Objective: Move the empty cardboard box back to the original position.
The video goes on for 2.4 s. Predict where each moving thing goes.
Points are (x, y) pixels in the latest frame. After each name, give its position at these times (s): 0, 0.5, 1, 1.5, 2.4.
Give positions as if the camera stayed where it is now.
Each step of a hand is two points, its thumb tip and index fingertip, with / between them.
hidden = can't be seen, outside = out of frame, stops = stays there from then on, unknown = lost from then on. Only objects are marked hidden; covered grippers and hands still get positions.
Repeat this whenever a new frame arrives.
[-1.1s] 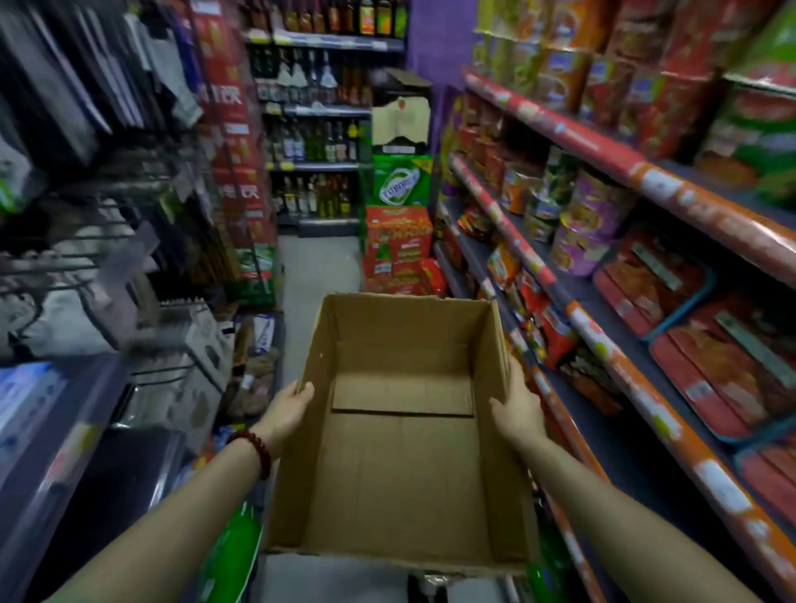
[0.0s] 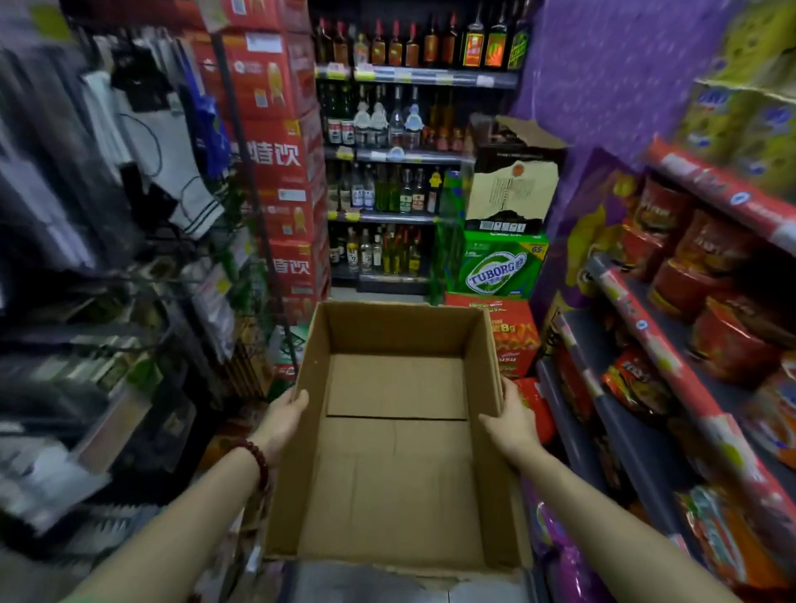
empty brown cardboard box: (398, 433) (389, 318) (384, 291) (374, 336) (376, 390)
left hand: (306, 385)/(308, 386) (329, 295)/(314, 300) (332, 271)/(323, 276) (336, 319)/(331, 323) (344, 378)/(340, 377)
right hand: (479, 415)/(500, 377) (446, 287)/(455, 287) (431, 269)/(437, 269) (412, 319)/(414, 322) (407, 375)/(408, 377)

